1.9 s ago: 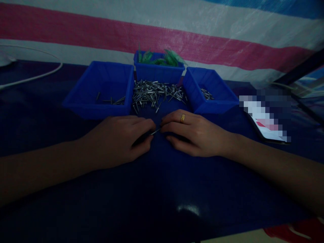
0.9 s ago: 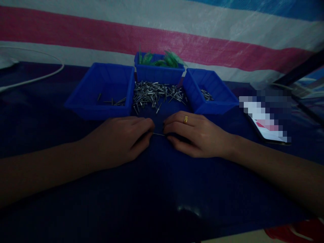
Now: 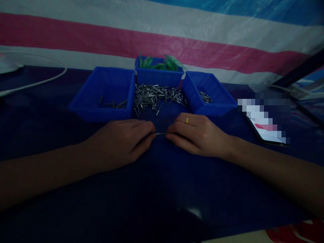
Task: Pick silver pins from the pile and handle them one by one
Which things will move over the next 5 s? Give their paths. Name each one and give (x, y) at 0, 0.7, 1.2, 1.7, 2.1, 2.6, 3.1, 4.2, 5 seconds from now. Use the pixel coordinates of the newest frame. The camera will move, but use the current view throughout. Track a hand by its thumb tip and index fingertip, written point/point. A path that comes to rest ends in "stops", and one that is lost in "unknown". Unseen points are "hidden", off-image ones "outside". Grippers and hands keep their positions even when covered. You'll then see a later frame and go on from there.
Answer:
silver pin: (160, 134) (160, 132) (160, 130) (176, 86) (196, 71) (207, 62) (217, 53) hidden hidden
left hand: (154, 135)/(151, 139) (154, 136)/(149, 141) (154, 135)/(149, 139) (151, 138)/(148, 143) stops
right hand: (167, 138)/(170, 138) (168, 136)/(170, 137) (167, 144)/(170, 142) (179, 114)/(169, 106) (191, 96)/(191, 75) (204, 79)/(197, 74) (204, 84)/(199, 67) (194, 94)/(204, 95) (166, 138)/(156, 117)

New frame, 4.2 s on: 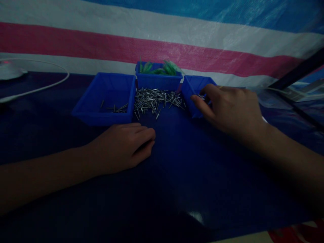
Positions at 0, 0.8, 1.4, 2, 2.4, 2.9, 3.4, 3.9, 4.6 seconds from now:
silver pin: (158, 115) (158, 115) (154, 111) (163, 133) (158, 141) (158, 145) (160, 137) (157, 152) (160, 143)
left hand: (151, 142)/(148, 147) (152, 141)/(148, 147) (151, 143)/(147, 149) (152, 141)/(149, 143) (153, 144)/(147, 149) (154, 147)/(149, 149) (152, 139)/(150, 143) (155, 153)/(157, 152) (155, 145)/(154, 146)
right hand: (193, 97)/(202, 98) (165, 140)/(156, 120) (163, 130)/(153, 117) (168, 136)/(163, 134) (165, 147)/(159, 143) (165, 149)/(161, 148) (165, 140)/(168, 140) (164, 155)/(168, 155) (164, 148)/(164, 142)

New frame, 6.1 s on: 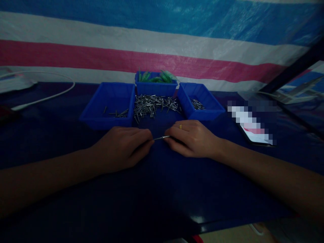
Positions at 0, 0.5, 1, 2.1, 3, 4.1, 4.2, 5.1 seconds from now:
silver pin: (161, 138) (161, 142) (161, 142) (156, 139) (158, 133) (183, 87) hidden hidden
left hand: (153, 142)/(147, 147) (155, 145)/(148, 150) (152, 145)/(158, 142) (153, 141)/(150, 142) (150, 136)/(148, 140) (149, 141)/(152, 138) (149, 141)/(152, 139) (150, 141)/(150, 142)
right hand: (166, 139)/(168, 140) (168, 144)/(166, 142) (164, 147)/(165, 145) (164, 141)/(168, 140) (163, 140)/(165, 136) (182, 104)/(179, 89) (183, 103)/(182, 88) (162, 137)/(153, 123)

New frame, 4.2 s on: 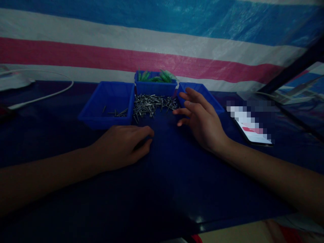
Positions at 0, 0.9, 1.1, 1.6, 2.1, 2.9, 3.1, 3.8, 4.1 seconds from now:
right hand: (183, 102)/(181, 88) (162, 137)/(152, 123) (160, 138)/(155, 122) (160, 136)/(156, 119) (160, 136)/(159, 115) (162, 134)/(158, 122) (162, 134)/(160, 119) (163, 133)/(161, 120) (163, 134)/(158, 119)

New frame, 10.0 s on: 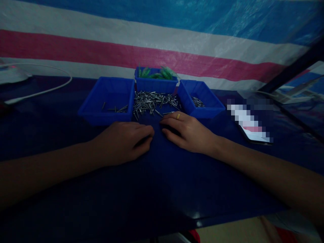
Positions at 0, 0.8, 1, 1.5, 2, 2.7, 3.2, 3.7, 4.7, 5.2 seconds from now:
silver pin: (159, 114) (158, 132) (158, 133) (155, 135) stops
left hand: (150, 139)/(149, 141) (150, 140)/(151, 140) (150, 139)/(149, 141) (150, 139)/(154, 135) (149, 139)/(152, 136) stops
right hand: (163, 130)/(158, 126) (163, 144)/(163, 143) (163, 145)/(163, 145) (164, 149)/(164, 149) (164, 148)/(163, 148) (163, 147)/(162, 147) stops

